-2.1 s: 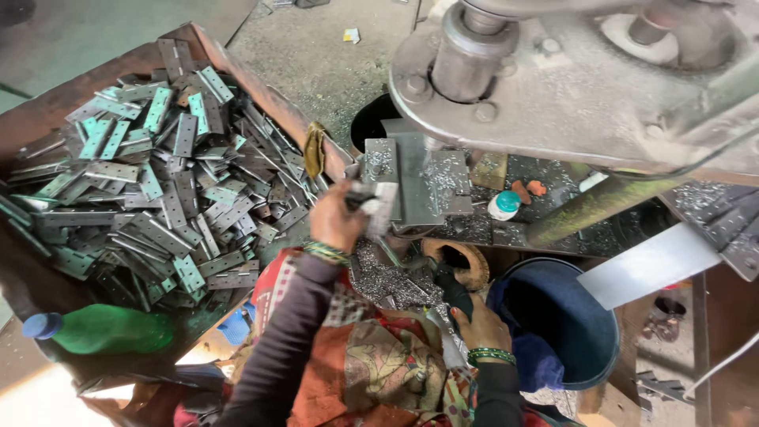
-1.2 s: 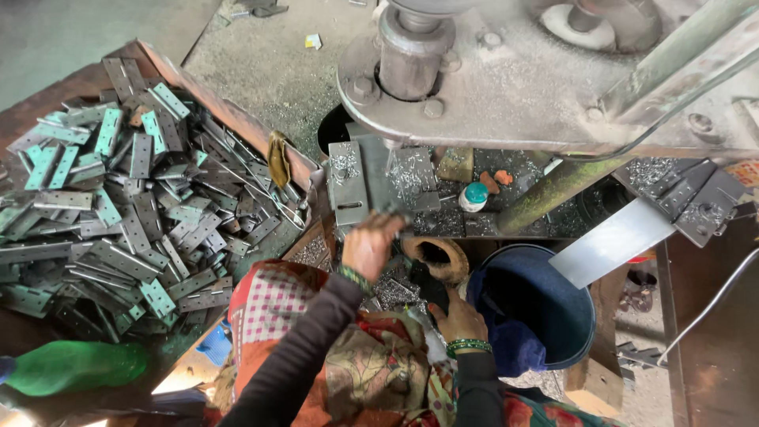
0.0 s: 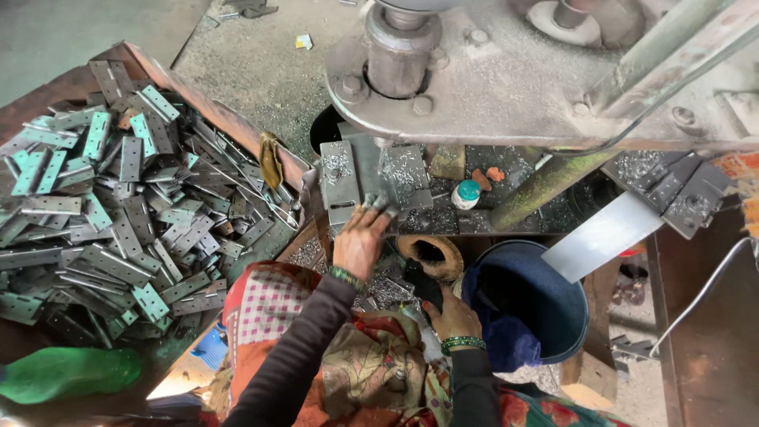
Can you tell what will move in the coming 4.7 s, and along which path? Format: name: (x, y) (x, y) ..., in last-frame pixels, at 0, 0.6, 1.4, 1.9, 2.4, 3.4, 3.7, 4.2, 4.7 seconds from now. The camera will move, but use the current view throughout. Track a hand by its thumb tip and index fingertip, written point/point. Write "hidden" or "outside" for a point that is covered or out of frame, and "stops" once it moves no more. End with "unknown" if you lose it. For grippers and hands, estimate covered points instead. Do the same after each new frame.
cloth-wrapped drill press lever: (423, 283) (425, 280) (420, 293) (421, 298) (411, 299) (408, 300) (414, 295) (414, 286) (417, 286)
steel hinge: (379, 204) (374, 190) (370, 176) (364, 170) (360, 168) (360, 162) (358, 163) (384, 229) (374, 208)
left hand: (375, 231)/(389, 213) (381, 216)/(367, 189) (367, 213)/(364, 193) (362, 201)/(359, 179) (359, 203)/(355, 185) (353, 186)/(354, 166) (365, 191)/(358, 161) (370, 248)/(378, 232) (388, 231)/(383, 210)
right hand: (426, 303)/(444, 285) (428, 298)/(443, 286) (425, 304)/(441, 293) (423, 311)/(443, 299) (416, 318)/(433, 295) (412, 314)/(427, 294) (418, 314)/(431, 301) (417, 303)/(432, 285) (418, 303)/(434, 285)

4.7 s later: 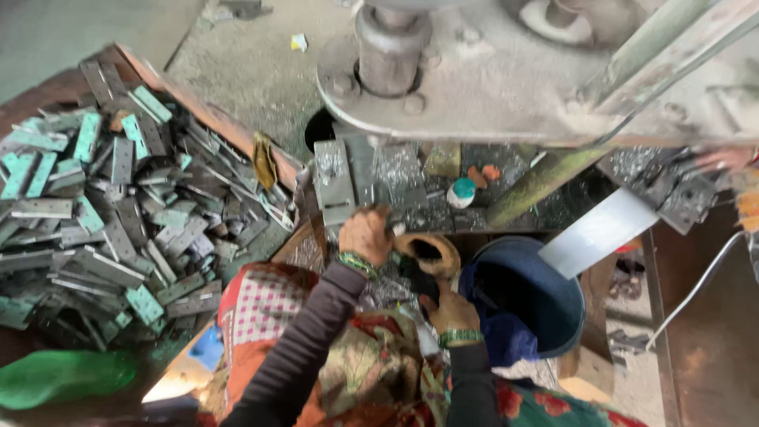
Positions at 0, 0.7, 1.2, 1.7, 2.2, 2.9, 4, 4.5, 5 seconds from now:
steel hinge: (376, 205) (370, 191) (368, 179) (364, 167) (364, 168) (362, 163) (360, 150) hidden hidden
left hand: (390, 227)/(385, 207) (373, 214)/(365, 190) (367, 202)/(363, 177) (366, 197)/(361, 173) (365, 204)/(358, 183) (364, 200)/(360, 183) (365, 186)/(360, 159) (232, 252)/(224, 236) (196, 292)/(201, 275)
right hand: (422, 298)/(438, 280) (427, 308)/(442, 293) (425, 309)/(441, 294) (427, 300)/(444, 284) (428, 305)/(441, 287) (426, 313)/(439, 289) (430, 298)/(444, 279) stops

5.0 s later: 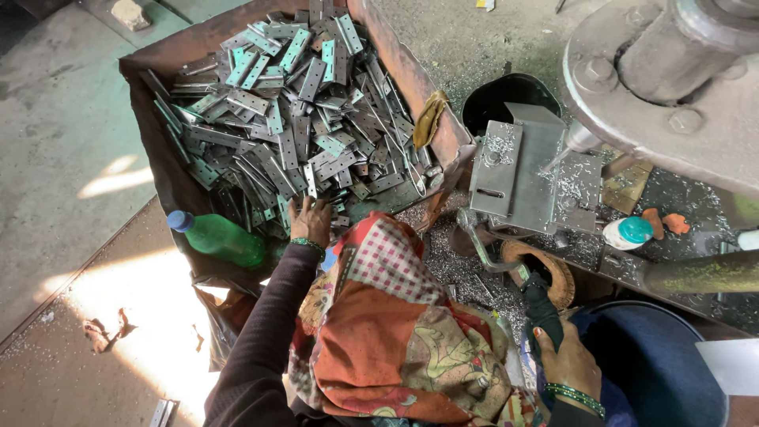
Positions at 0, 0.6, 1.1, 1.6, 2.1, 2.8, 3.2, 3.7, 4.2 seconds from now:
cloth-wrapped drill press lever: (540, 308) (541, 307) (542, 311) (540, 310) (538, 314) (542, 305) (539, 309) (533, 315) (526, 320)
steel hinge: hidden hidden hidden hidden (480, 203) (527, 191) (529, 189) (532, 179) (530, 167)
left hand: (323, 219)/(331, 206) (359, 201)/(354, 178) (341, 205)/(343, 192) (342, 197)/(338, 185) (467, 195)/(463, 172) (521, 219)/(514, 202) (518, 221)/(518, 192) (522, 211)/(524, 178) (510, 202)/(517, 178)
right hand: (539, 332)/(563, 325) (541, 330)/(565, 322) (540, 333)/(564, 324) (537, 334)/(560, 325) (533, 333)/(557, 325) (538, 324)/(564, 310) (531, 336)/(553, 329) (526, 337)/(552, 327) (525, 337)/(547, 332)

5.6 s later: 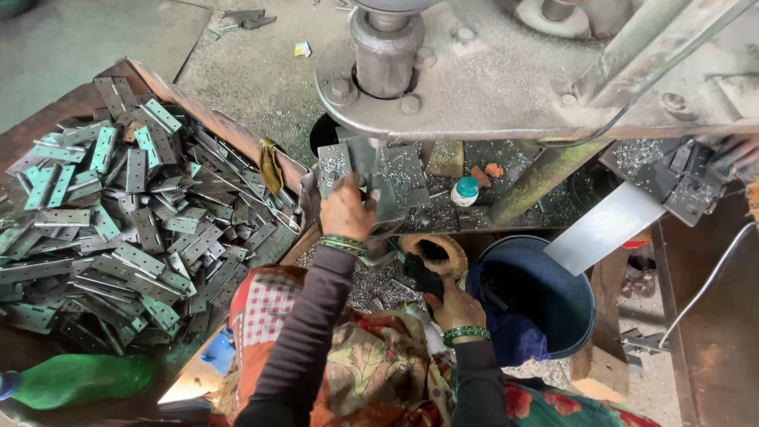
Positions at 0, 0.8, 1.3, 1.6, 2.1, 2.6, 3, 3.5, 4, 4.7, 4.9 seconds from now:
cloth-wrapped drill press lever: (425, 279) (423, 294) (425, 293) (433, 287) (429, 293) (427, 293) (439, 278) (433, 281) (433, 286) (430, 283) (431, 275)
steel hinge: (366, 178) (371, 189) (371, 179) (371, 176) (368, 168) (367, 155) (359, 138) stops
steel hinge: hidden hidden hidden hidden hidden hidden hidden hidden (189, 265) (377, 201) (374, 193)
left hand: (369, 196)/(358, 180) (379, 216)/(367, 188) (374, 202)/(366, 182) (371, 214)/(365, 188) (369, 205)/(365, 184) (367, 193)/(366, 176) (374, 180)/(363, 159) (228, 274)/(201, 257) (236, 267)/(218, 263) (386, 226)/(372, 199) (381, 217)/(366, 194)
right hand: (428, 296)/(445, 276) (432, 306)/(443, 290) (431, 309)/(447, 289) (435, 308)/(449, 290) (433, 309)/(447, 293) (428, 305)/(443, 287) (442, 292)/(456, 274) (438, 298)/(452, 281) stops

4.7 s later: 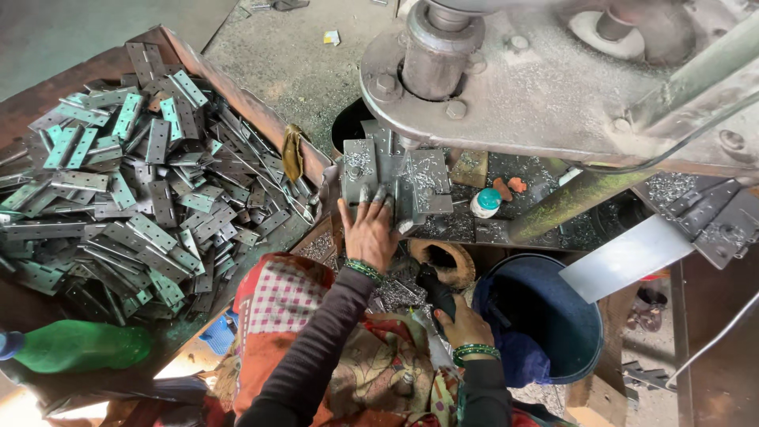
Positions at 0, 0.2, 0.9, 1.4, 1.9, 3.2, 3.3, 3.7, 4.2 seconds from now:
steel hinge: (395, 202) (393, 194) (393, 191) (392, 178) (392, 165) (392, 158) (391, 157) (398, 205) (396, 190)
left hand: (401, 229)/(390, 200) (397, 218)/(384, 193) (390, 224)/(387, 201) (388, 208)/(388, 191) (384, 196)/(386, 181) (389, 187)/(389, 159) (386, 186)/(387, 162) (395, 238)/(390, 211) (402, 203)/(388, 184)
right hand: (438, 308)/(455, 296) (443, 304)/(456, 292) (441, 316)/(456, 300) (438, 316)/(455, 302) (443, 313)/(456, 300) (439, 322)/(451, 294) (436, 329)/(451, 306) (441, 306)/(457, 292) (433, 303)/(452, 285)

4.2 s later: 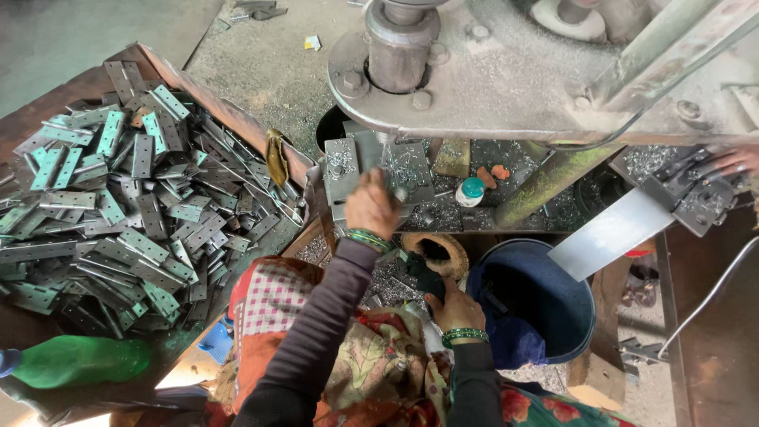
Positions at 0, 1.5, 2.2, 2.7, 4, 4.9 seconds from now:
steel hinge: (382, 186) (377, 187) (375, 174) (373, 164) (371, 151) (371, 151)
left hand: (389, 199)/(374, 182) (390, 215)/(369, 190) (381, 205)/(370, 176) (368, 195)/(367, 168) (203, 238)/(188, 214) (365, 217)/(349, 200)
right hand: (427, 295)/(445, 276) (434, 306)/(449, 293) (431, 306)/(448, 288) (431, 312)/(446, 292) (442, 297)/(457, 283) (434, 299)/(450, 284)

